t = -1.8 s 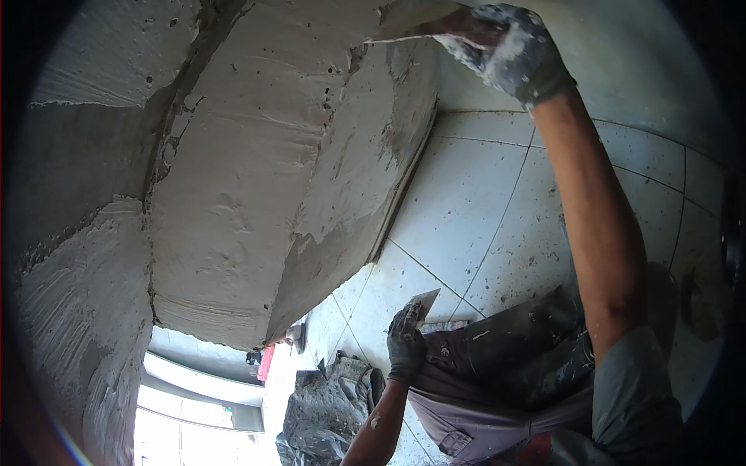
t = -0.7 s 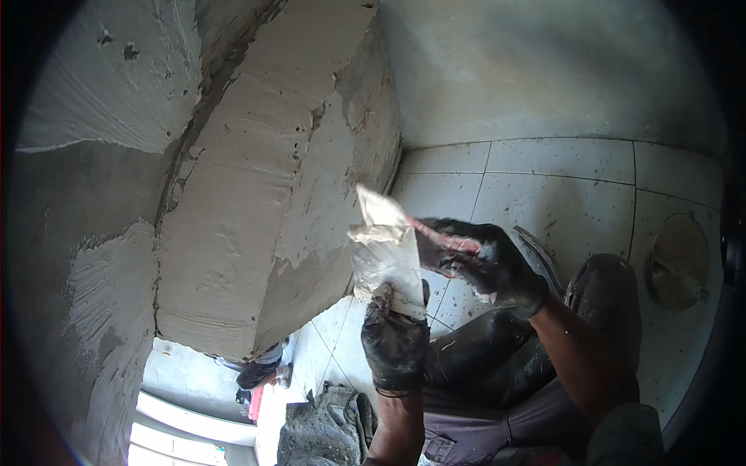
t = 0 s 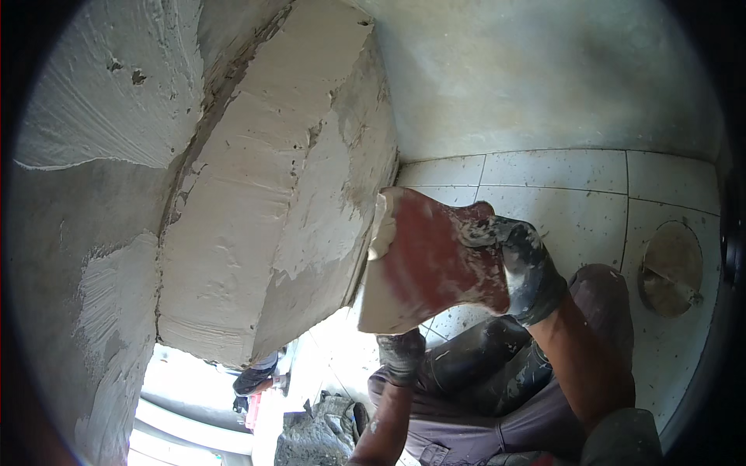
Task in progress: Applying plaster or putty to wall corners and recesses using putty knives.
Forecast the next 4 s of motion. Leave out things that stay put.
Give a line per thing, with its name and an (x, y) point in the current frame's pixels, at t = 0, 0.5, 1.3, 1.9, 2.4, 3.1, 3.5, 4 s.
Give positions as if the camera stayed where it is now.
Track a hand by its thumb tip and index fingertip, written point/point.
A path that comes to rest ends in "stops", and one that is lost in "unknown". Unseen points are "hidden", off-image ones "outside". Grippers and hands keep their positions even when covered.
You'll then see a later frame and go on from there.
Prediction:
red plastic putty scraper: (425, 259) (511, 267) (656, 204) (659, 233) (666, 237) (670, 239) (668, 238) (665, 233)
rectangular steel scraper blade: (394, 276) (455, 260) (614, 226) (623, 236) (627, 240) (630, 236) (630, 241) (626, 242)
plaster-covered narrow putty knife: (674, 285) (674, 285) (694, 288) (704, 289) (689, 322) (685, 297) (686, 297) (706, 298)
left hand: (412, 319)/(409, 311) (509, 324)/(469, 290) (659, 267)/(648, 235) (651, 256)/(661, 245) (642, 248)/(657, 244) stops
right hand: (483, 233)/(454, 227) (535, 303)/(528, 281) (717, 251)/(715, 226) (707, 284)/(711, 263) (703, 307)/(703, 308) (707, 283)/(699, 285) (712, 295)/(703, 291) unknown

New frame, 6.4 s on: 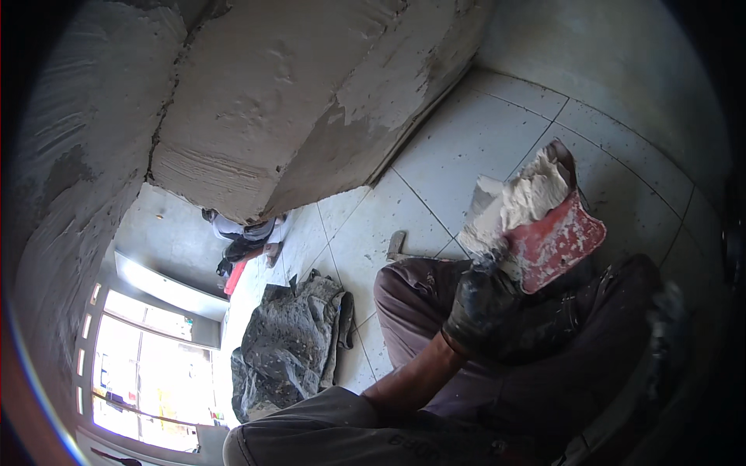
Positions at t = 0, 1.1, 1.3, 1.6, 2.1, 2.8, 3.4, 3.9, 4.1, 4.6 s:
red plastic putty scraper: (550, 224) (561, 200) (545, 281) (597, 286) (541, 368) hidden hidden hidden hidden hidden
rectangular steel scraper blade: (487, 217) (489, 260) (488, 259) (445, 221) (455, 239) (555, 216) (501, 190) stops
left hand: (503, 266)/(506, 248) (483, 310)/(479, 285) (492, 310)/(477, 276) (475, 277)/(464, 253) (494, 329)/(474, 306) (549, 265)/(564, 249) (507, 217)/(507, 203) stops
right hand: (652, 314)/(648, 284) (574, 273)/(572, 240) (556, 301)/(549, 266) (623, 326)/(618, 300) (574, 392)/(575, 360) unknown

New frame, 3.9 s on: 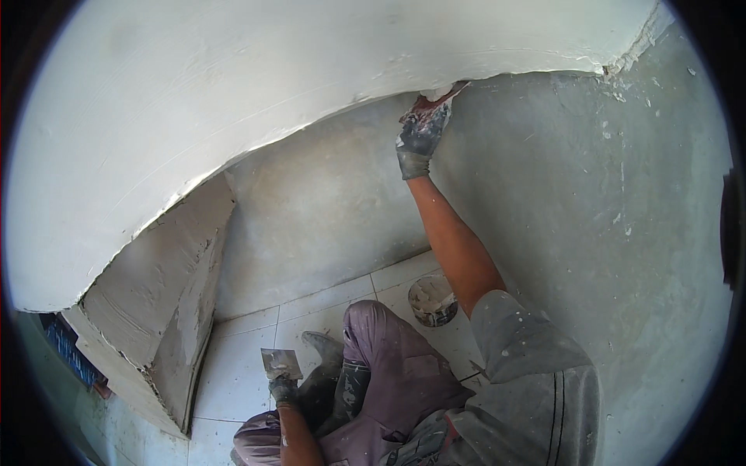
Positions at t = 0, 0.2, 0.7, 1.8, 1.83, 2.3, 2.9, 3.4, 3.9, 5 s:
red plastic putty scraper: (434, 98) (436, 102) (300, 140) (255, 287) (254, 289) (273, 313) (284, 314) (358, 204) (435, 101) (260, 174)
rectangular steel scraper blade: (280, 363) (283, 361) (285, 367) (261, 342) (261, 343) (259, 334) (251, 325) (280, 331) (273, 367) (270, 385)
left hand: (296, 376)/(288, 370) (299, 373)/(292, 367) (298, 376)/(292, 373) (265, 365)/(260, 355) (264, 367)/(261, 357) (254, 348)/(254, 334) (260, 342)/(251, 326) (290, 344)/(284, 337) (273, 378)/(273, 374) (277, 381)/(277, 379)
right hand: (420, 106)/(455, 91) (423, 111)/(451, 96) (272, 164)/(303, 128) (278, 299)/(267, 276) (278, 303)/(267, 279) (286, 326)/(274, 309) (302, 326)/(301, 304) (381, 214)/(380, 195) (407, 124)/(430, 107) (275, 187)/(282, 162)

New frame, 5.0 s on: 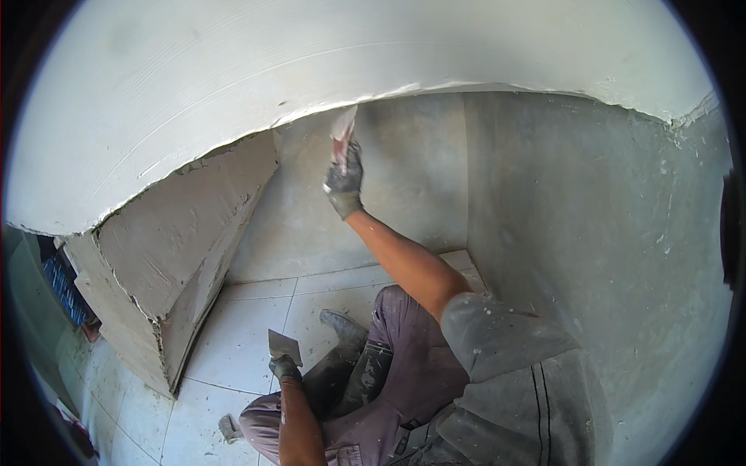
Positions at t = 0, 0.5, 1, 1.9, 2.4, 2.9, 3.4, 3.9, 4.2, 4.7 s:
red plastic putty scraper: (343, 132) (522, 102) (408, 100) (348, 242) (327, 237) (354, 273) (448, 150) (465, 98) (370, 109) (501, 116)
rectangular steel scraper blade: (284, 347) (311, 333) (298, 338) (313, 296) (309, 291) (306, 287) (337, 313) (320, 324) stops
left hand: (292, 345)/(293, 342) (296, 341)/(296, 338) (297, 344)/(298, 344) (320, 317)/(317, 306) (310, 306)/(307, 293) (315, 315)/(310, 300) (342, 330)/(337, 320) (327, 332)/(320, 327) (321, 335)/(317, 333) (322, 337)/(320, 337)
right hand: (356, 149)/(369, 127) (492, 105)/(496, 95) (380, 116)/(402, 100) (365, 234)/(357, 229) (354, 253)/(353, 236) (380, 278)/(373, 269) (459, 169)/(455, 157) (450, 95)/(463, 83) (348, 119)/(382, 101) (477, 118)/(493, 106)

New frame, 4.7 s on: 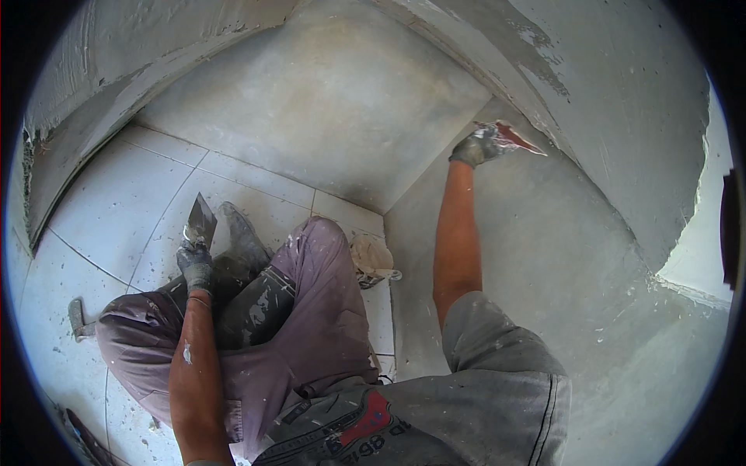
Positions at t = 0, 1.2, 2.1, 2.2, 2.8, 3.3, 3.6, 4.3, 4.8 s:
red plastic putty scraper: (513, 137) (462, 59) (299, 192) (309, 190) (524, 159) (545, 146) (495, 92) (333, 85) (296, 154)
rectangular steel scraper blade: (200, 221) (199, 223) (231, 163) (248, 165) (198, 213) (196, 221) (192, 225) (188, 212) (258, 176)
left hand: (200, 237)/(197, 236) (201, 238)/(199, 238) (224, 227)/(221, 206) (233, 218)/(233, 195) (195, 231)/(192, 233) (197, 233)/(193, 240) (193, 237)/(188, 241) (201, 244)/(192, 228) (251, 207)/(250, 192)
right hand: (494, 122)/(512, 126) (427, 50)/(446, 53) (318, 209)/(315, 192) (321, 211)/(323, 192) (507, 163)/(523, 159) (524, 130)/(551, 142) (466, 71)/(510, 91) (332, 107)/(344, 90) (319, 202)/(315, 179)

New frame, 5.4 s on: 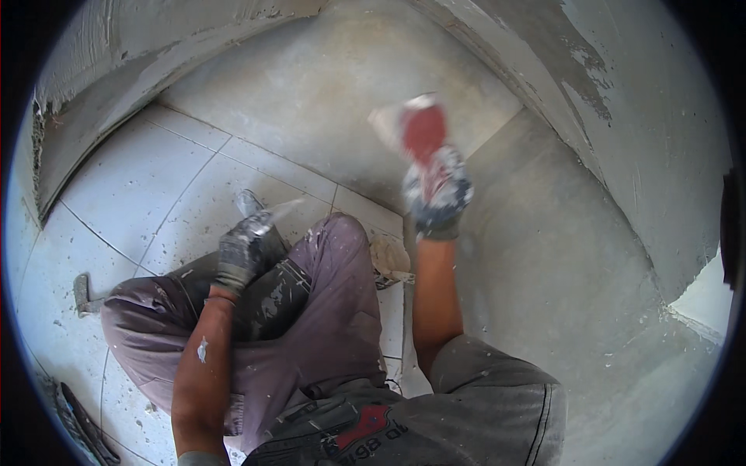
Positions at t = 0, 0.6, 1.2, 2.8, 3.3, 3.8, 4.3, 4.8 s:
red plastic putty scraper: (420, 132) (524, 104) (397, 50) (335, 220) (323, 208) (318, 215) (283, 213) (220, 190)
rectangular steel scraper blade: (280, 211) (229, 213) (223, 212) (287, 184) (244, 196) (281, 191) (250, 196) (193, 175)
left hand: (257, 233)/(265, 219) (226, 228)/(222, 220) (219, 230)/(214, 224) (269, 237)/(266, 218) (253, 257)/(251, 238) (301, 236)/(286, 212) (265, 233)/(259, 213) (195, 208)/(201, 182)
right hand: (438, 161)/(434, 149) (505, 87)/(517, 87) (412, 49)/(424, 37) (343, 238)/(334, 233) (352, 223)/(340, 207) (380, 258)/(390, 246) (418, 277)/(427, 269) (429, 284)/(420, 275)

